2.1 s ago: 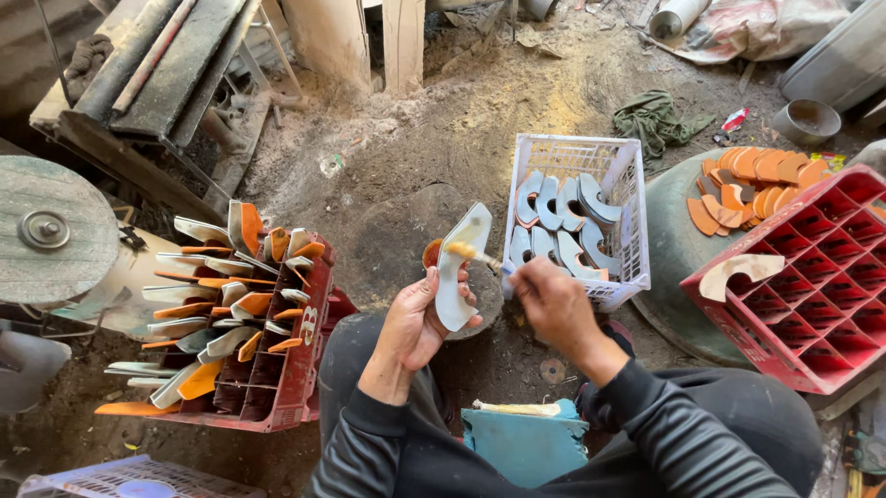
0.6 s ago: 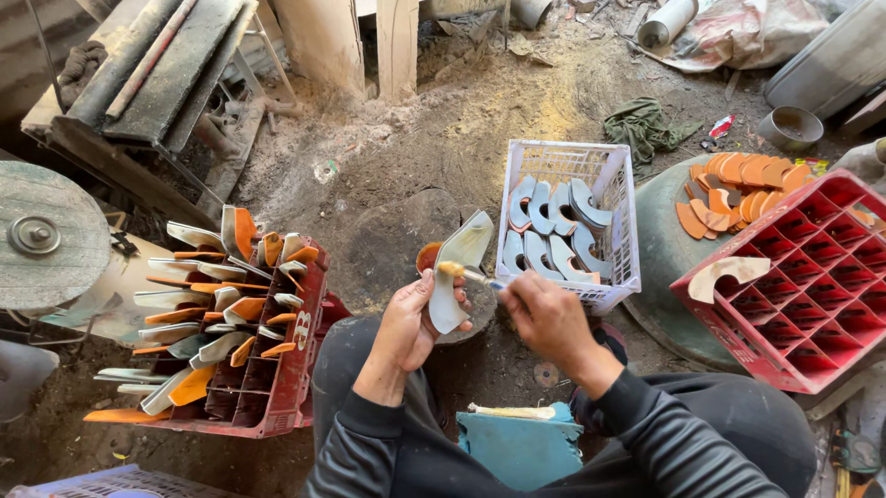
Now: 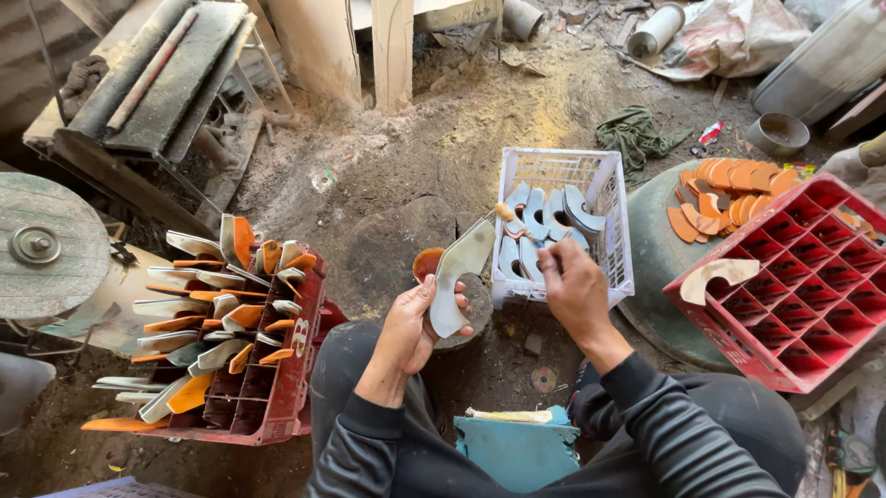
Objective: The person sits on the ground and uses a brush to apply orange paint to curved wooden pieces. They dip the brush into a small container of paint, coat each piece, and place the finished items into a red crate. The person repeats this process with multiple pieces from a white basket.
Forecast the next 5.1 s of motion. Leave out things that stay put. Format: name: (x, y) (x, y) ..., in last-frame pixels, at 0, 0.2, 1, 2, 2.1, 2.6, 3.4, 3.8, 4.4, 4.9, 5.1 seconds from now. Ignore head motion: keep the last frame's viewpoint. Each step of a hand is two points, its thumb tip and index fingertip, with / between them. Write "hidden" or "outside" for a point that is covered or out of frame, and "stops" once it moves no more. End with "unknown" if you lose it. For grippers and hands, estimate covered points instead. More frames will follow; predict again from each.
stacked pale gray curved pieces: (453, 271) (452, 269) (449, 273) (443, 272) (443, 270) (450, 273) (375, 262) (379, 254) (382, 258) (384, 252) (357, 228)
blue and white toothbrush: (527, 232) (489, 272) (492, 275) (513, 259) (524, 244) (483, 278) (455, 273) (454, 257) (463, 249) (465, 259) (469, 249)
left hand: (426, 276)/(458, 285) (426, 274)/(457, 280) (425, 276)/(451, 276) (418, 275)/(452, 276) (418, 275)/(452, 274) (423, 278)/(448, 280) (387, 283)/(394, 268) (387, 279)/(395, 271) (396, 276)/(373, 264) (397, 271)/(375, 258) (368, 252)/(348, 241)
right hand: (541, 251)/(550, 260) (511, 284)/(519, 286) (510, 289)/(522, 289) (535, 272)/(540, 277) (536, 268)/(545, 276) (511, 281)/(522, 281) (465, 277)/(475, 273) (470, 257)/(482, 262) (479, 253)/(486, 262) (480, 260)/(487, 269) (483, 263)/(494, 263)

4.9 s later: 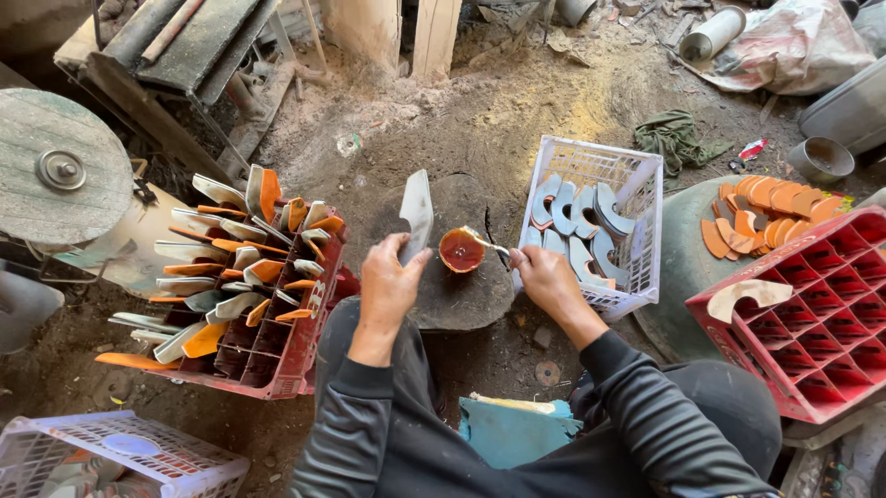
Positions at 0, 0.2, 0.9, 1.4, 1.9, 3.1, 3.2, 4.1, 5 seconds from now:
stacked pale gray curved pieces: (418, 230) (393, 200) (409, 222) (453, 237) (473, 252) stops
blue and white toothbrush: (496, 248) (501, 237) (496, 251) (515, 240) (503, 276) (522, 248) (525, 253) (501, 282) (519, 260)
left hand: (429, 251)/(407, 235) (400, 227)/(381, 213) (413, 244)/(397, 223) (449, 264)/(440, 244) (464, 283)/(458, 256) (468, 292)/(465, 265) stops
right hand: (512, 251)/(517, 260) (514, 255)/(524, 255) (508, 260)/(516, 265) (529, 261)/(533, 263) (525, 282)/(535, 280) (532, 271)/(543, 281) (533, 271)/(543, 281) (517, 299)/(528, 301) (528, 279)/(541, 286)

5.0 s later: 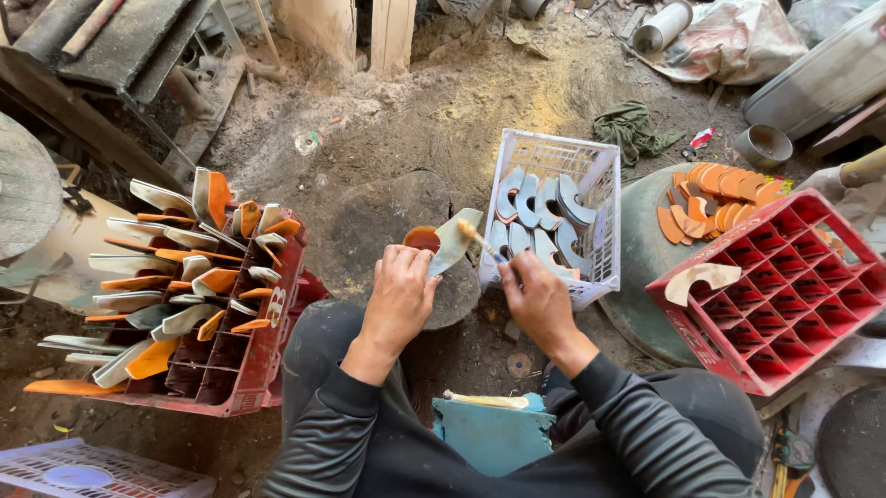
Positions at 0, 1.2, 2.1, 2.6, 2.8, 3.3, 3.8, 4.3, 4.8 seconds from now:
stacked pale gray curved pieces: (450, 248) (450, 255) (444, 247) (440, 220) (448, 223) (493, 269) (498, 342) (491, 328) (485, 314)
blue and white toothbrush: (491, 250) (479, 260) (475, 283) (522, 241) (501, 247) (573, 223) (544, 281) (535, 283) (529, 277)
left hand: (437, 283)/(432, 256) (439, 284)/(435, 259) (435, 279)/(427, 252) (443, 254)/(453, 235) (456, 258)/(465, 234) (455, 279)/(455, 261) (484, 315)/(500, 335) (492, 341)/(499, 340) (493, 325)/(492, 330)
right hand: (501, 269)/(514, 275) (497, 271)/(510, 280) (493, 295)/(506, 298) (515, 262)/(500, 273) (500, 271)/(483, 284) (558, 260)/(550, 262) (547, 311)/(539, 300) (541, 302)/(530, 289) (537, 290)/(524, 276)

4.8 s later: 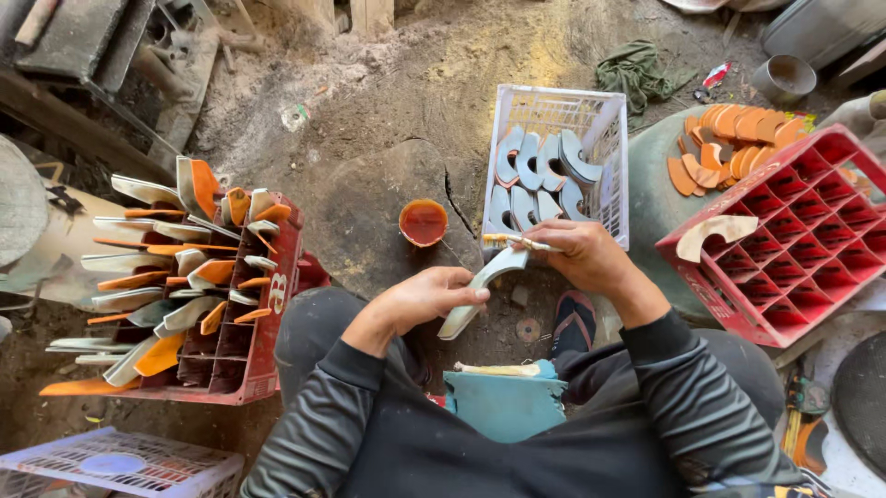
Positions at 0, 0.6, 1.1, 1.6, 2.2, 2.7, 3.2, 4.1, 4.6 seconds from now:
stacked pale gray curved pieces: (479, 282) (471, 273) (463, 271) (474, 274) (378, 209) (387, 224) (399, 228) (396, 227) (386, 220)
blue and white toothbrush: (523, 242) (524, 242) (552, 242) (557, 241) (482, 211) (454, 216) (466, 203) (469, 220) (472, 209)
left hand: (488, 294)/(488, 298) (470, 269)/(475, 285) (441, 263)/(490, 300) (439, 283)/(491, 301) (394, 245)/(373, 215) (385, 256)/(368, 235) (393, 260)/(378, 240) (392, 259)/(376, 243) (384, 253)/(369, 232)
right hand: (532, 255)/(518, 241) (534, 247)/(517, 233) (541, 247)/(522, 234) (533, 243)/(520, 231) (496, 221)/(509, 217) (465, 219)/(477, 220) (482, 218)/(496, 218) stops

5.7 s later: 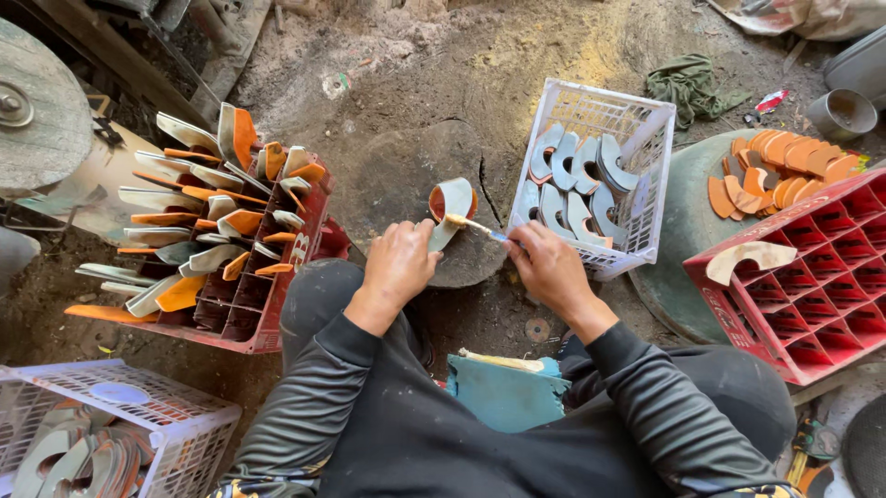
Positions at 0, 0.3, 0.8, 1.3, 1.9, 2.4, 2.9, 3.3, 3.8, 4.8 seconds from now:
stacked pale gray curved pieces: (447, 225) (458, 230) (466, 242) (472, 249) (467, 244) (466, 244) (467, 242) (465, 240) (469, 245) (409, 193)
blue and white toothbrush: (486, 231) (486, 252) (507, 238) (509, 232) (507, 243) (497, 259) (502, 255) (503, 241) (500, 232) (486, 202)
left hand: (438, 254)/(426, 234) (440, 260)/(433, 240) (446, 269)/(440, 253) (437, 272)/(441, 256) (445, 271)/(441, 253) (446, 271)/(441, 253) (446, 271)/(442, 252) (445, 271)/(441, 250) (442, 270)/(443, 249) (399, 199)/(419, 201)
right hand: (510, 236)/(517, 233) (511, 257)/(521, 256) (522, 255)/(531, 255) (524, 242)/(533, 245) (525, 262)/(534, 263) (522, 271)/(533, 272) (521, 268)/(531, 269) (519, 260)/(528, 260) (525, 244)/(535, 246) (500, 213)/(510, 215)

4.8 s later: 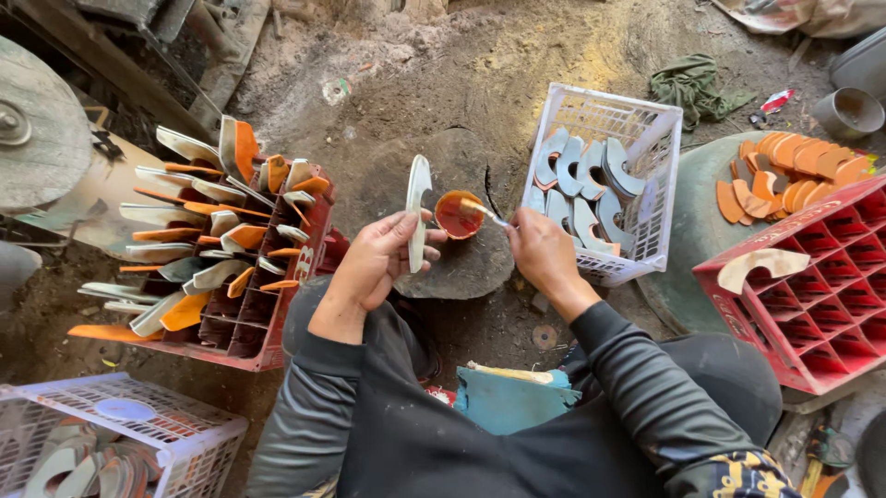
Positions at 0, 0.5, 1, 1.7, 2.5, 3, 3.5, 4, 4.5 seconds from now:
stacked pale gray curved pieces: (417, 212) (400, 211) (433, 230) (451, 236) (449, 237) (447, 235) (458, 245) (466, 247) (465, 249)
blue and white toothbrush: (494, 217) (490, 217) (478, 230) (503, 232) (507, 241) (538, 221) (490, 258) (513, 247) (503, 249)
left hand: (408, 219)/(427, 219) (376, 214)/(416, 220) (405, 235)/(446, 243) (424, 242)/(465, 254) (422, 242)/(464, 250) (421, 243)/(463, 249) (431, 247)/(471, 257) (440, 249)/(480, 260) (444, 254)/(480, 260)
right hand: (508, 228)/(519, 229) (505, 213)/(512, 218) (502, 247)/(504, 250) (521, 254)/(527, 258) (529, 259)/(534, 262) (549, 247)/(552, 255) (518, 277)/(525, 278) (540, 262)/(546, 264) (528, 269)/(534, 272)

